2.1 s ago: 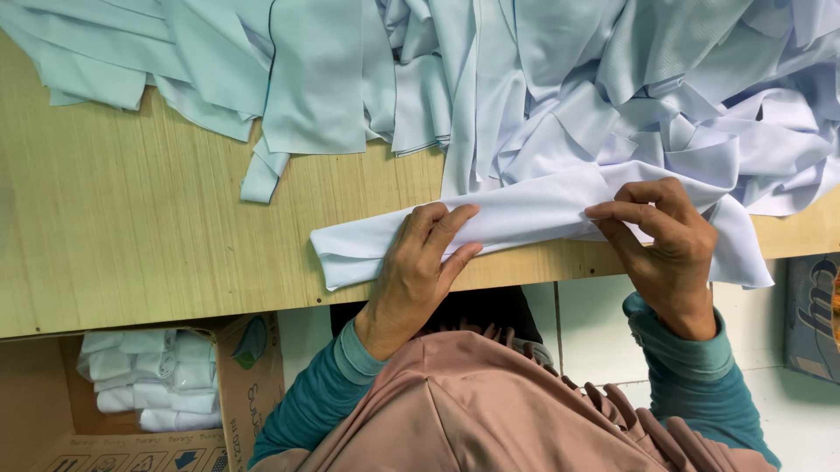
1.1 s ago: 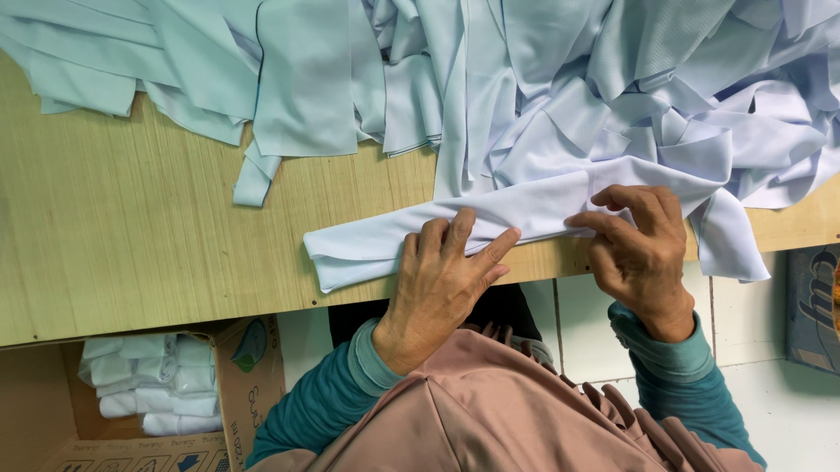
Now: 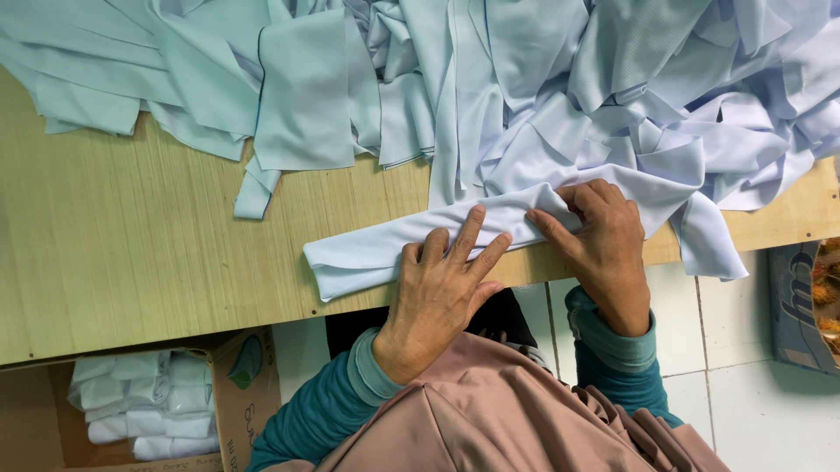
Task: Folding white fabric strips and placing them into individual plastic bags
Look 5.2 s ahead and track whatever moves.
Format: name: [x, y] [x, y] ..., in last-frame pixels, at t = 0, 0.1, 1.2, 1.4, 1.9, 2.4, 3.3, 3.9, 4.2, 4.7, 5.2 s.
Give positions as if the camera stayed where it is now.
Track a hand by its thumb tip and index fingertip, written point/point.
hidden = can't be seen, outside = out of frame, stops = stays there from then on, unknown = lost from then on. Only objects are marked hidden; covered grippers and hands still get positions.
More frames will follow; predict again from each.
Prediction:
white fabric strip: [446, 239] [442, 239] [425, 241] [417, 242] [412, 241] [407, 242] [405, 242] [392, 248] stops
left hand: [497, 285]/[508, 231] [497, 286]/[507, 231] [501, 291]/[502, 233] [500, 291]/[502, 232] [504, 279]/[505, 243] [498, 282]/[494, 232] [475, 278]/[477, 235] [438, 232]/[442, 186] [444, 239]/[440, 189] [434, 232]/[430, 209] [445, 246]/[439, 227]
right hand: [535, 213]/[557, 208] [538, 216]/[552, 206] [535, 227]/[520, 190] [520, 230]/[504, 187] [532, 245]/[514, 182] [508, 238]/[502, 177] [492, 246]/[511, 197] [475, 257]/[486, 216] [470, 258]/[489, 210] [456, 255]/[478, 196] [452, 251]/[464, 181]

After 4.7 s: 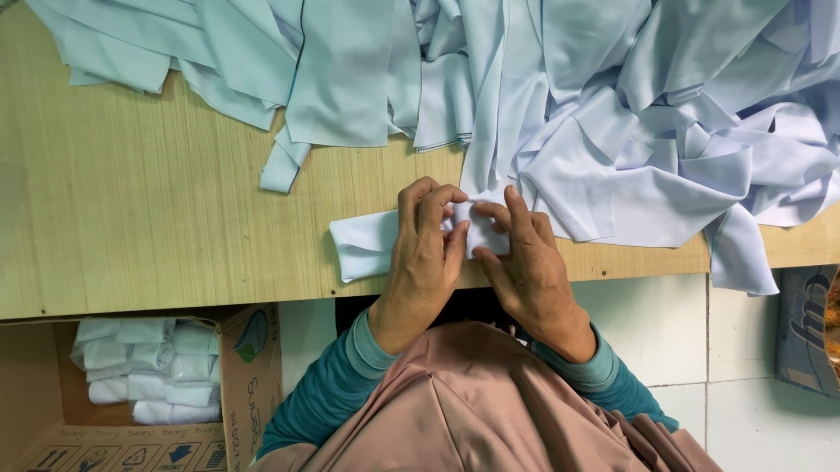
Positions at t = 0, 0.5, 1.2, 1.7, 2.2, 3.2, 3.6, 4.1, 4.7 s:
white fabric strip: [420, 236] [419, 235] [416, 239] [416, 239] [412, 241] [414, 218] [410, 215] stops
left hand: [461, 221]/[461, 196] [471, 236]/[468, 216] [471, 238]/[465, 221] [466, 237]/[462, 217] [448, 236]/[451, 202] [388, 177]/[391, 135] [387, 170]/[376, 140] [379, 225]/[374, 206] [423, 277]/[415, 256]
right hand: [480, 247]/[514, 188] [477, 242]/[500, 171] [480, 218]/[492, 196] [479, 244]/[508, 216] [467, 235]/[490, 216] [407, 167]/[393, 143] [408, 167]/[398, 150] stops

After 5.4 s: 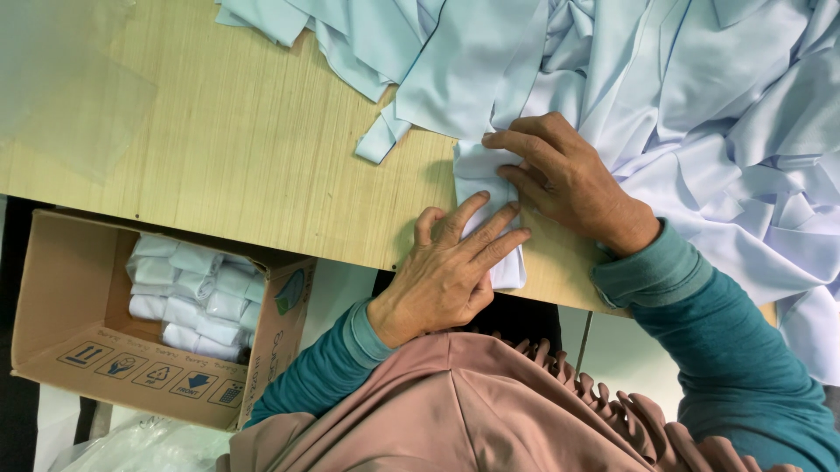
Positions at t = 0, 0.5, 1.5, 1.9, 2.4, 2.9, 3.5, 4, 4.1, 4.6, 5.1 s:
left hand: [485, 269]/[528, 228] [485, 271]/[524, 235] [492, 272]/[522, 257] [468, 206]/[448, 198] [466, 197]/[450, 201] [473, 210]/[482, 207] [476, 276]/[461, 260] [490, 279]/[467, 260] [491, 279]/[470, 259] [483, 258]/[469, 241] [481, 258]/[475, 250]
right hand: [499, 167]/[482, 136] [496, 177]/[480, 175] [491, 205]/[483, 195] [493, 207]/[485, 197] [491, 207]/[487, 198] [495, 207]/[494, 191] [505, 214]/[499, 198] [498, 207]/[488, 158] [496, 208]/[492, 161] [497, 198]/[494, 169] [499, 206]/[491, 193]

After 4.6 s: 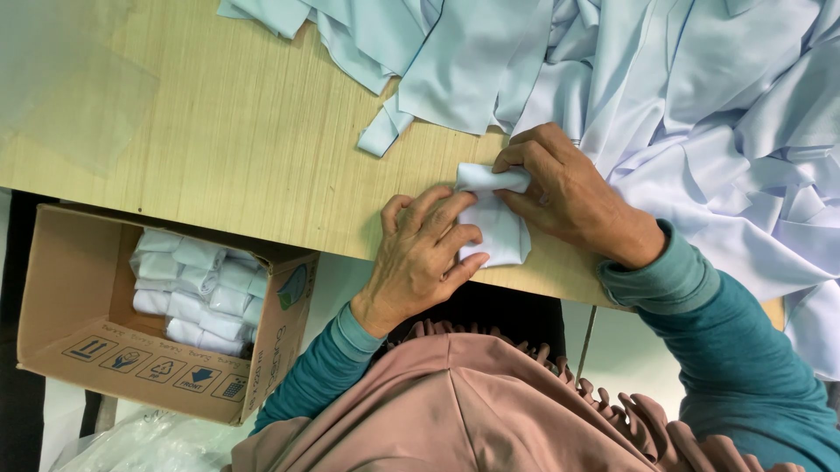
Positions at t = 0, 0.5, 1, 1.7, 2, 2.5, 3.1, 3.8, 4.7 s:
white fabric strip: [493, 214] [493, 218] [494, 221] [494, 223] [492, 228] [492, 226] [491, 223] [488, 228] [500, 234]
left hand: [489, 256]/[475, 238] [486, 256]/[481, 248] [490, 251]/[485, 237] [491, 253]/[496, 230] [481, 234]/[492, 211] [478, 268]/[463, 256] [494, 262]/[492, 257] [479, 261]/[482, 264] [510, 263]/[484, 218]
right hand: [503, 196]/[500, 167] [505, 204]/[497, 190] [508, 223]/[496, 209] [517, 221]/[512, 208] [514, 222]/[508, 195] [504, 228]/[503, 182] [497, 222]/[504, 190] [511, 236]/[501, 231] [522, 253]/[509, 228]

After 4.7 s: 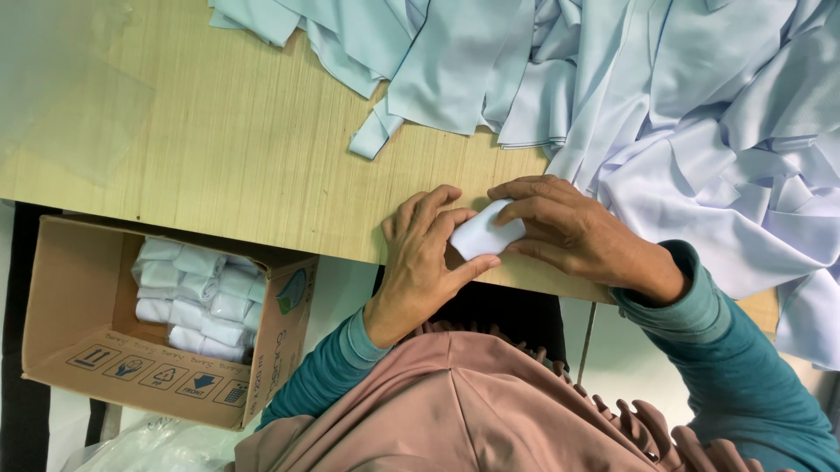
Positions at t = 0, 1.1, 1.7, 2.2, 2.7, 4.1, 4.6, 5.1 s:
white fabric strip: [487, 231] [323, 175] [216, 147] [294, 72] [369, 93] [320, 114] [256, 137] [197, 176]
clear plastic bag: [89, 121] [89, 121] [89, 121] [171, 140] [227, 138] [273, 185] [259, 194] [251, 206]
left hand: [498, 259]/[471, 215] [330, 192]/[307, 153] [127, 153]/[122, 152] [258, 146]/[258, 143] [325, 128]/[325, 122] [349, 138]/[299, 83] [346, 140]/[273, 81] [292, 161]/[225, 97]
right hand: [510, 248]/[495, 225] [338, 175]/[324, 143] [223, 149]/[214, 119] [303, 63]/[295, 31] [375, 92]/[371, 58] [322, 106]/[329, 92] [284, 105]/[275, 5] [318, 152]/[248, 45]

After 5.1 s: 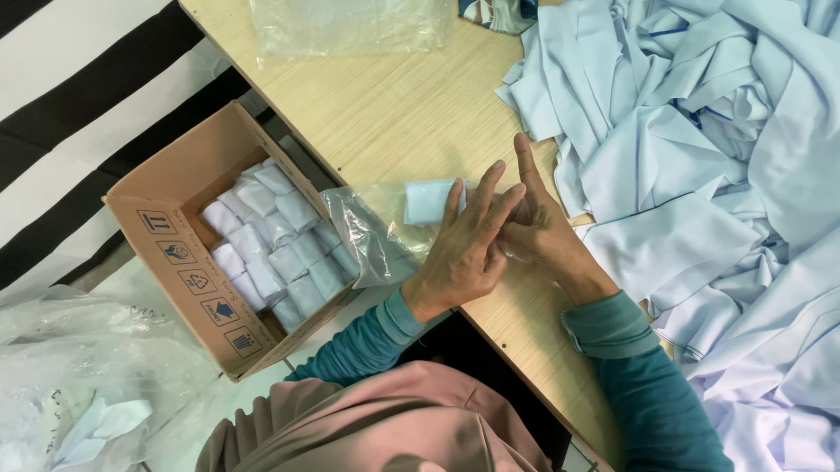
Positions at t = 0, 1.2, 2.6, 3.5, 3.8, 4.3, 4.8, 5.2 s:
white fabric strip: [434, 202] [453, 205] [415, 178] [453, 165] [438, 135] [439, 149] stops
clear plastic bag: [420, 233] [485, 243] [454, 224] [495, 214] [479, 177] [455, 181] stops
white fabric strip with dark edge: [656, 249] [656, 249] [656, 249] [656, 249] [656, 249] [656, 249] [675, 277] [659, 266]
left hand: [495, 236]/[522, 184] [542, 249]/[539, 198] [482, 214]/[492, 182] [510, 235]/[509, 176] [494, 197]/[487, 144] [639, 274]/[670, 236] [749, 365]/[749, 323] [757, 323]/[748, 306]
right hand: [504, 237]/[521, 143] [555, 275]/[565, 192] [497, 255]/[507, 171] [608, 232]/[599, 203] [676, 268]/[683, 238] [796, 330]/[809, 301] outside [733, 346]/[746, 313]

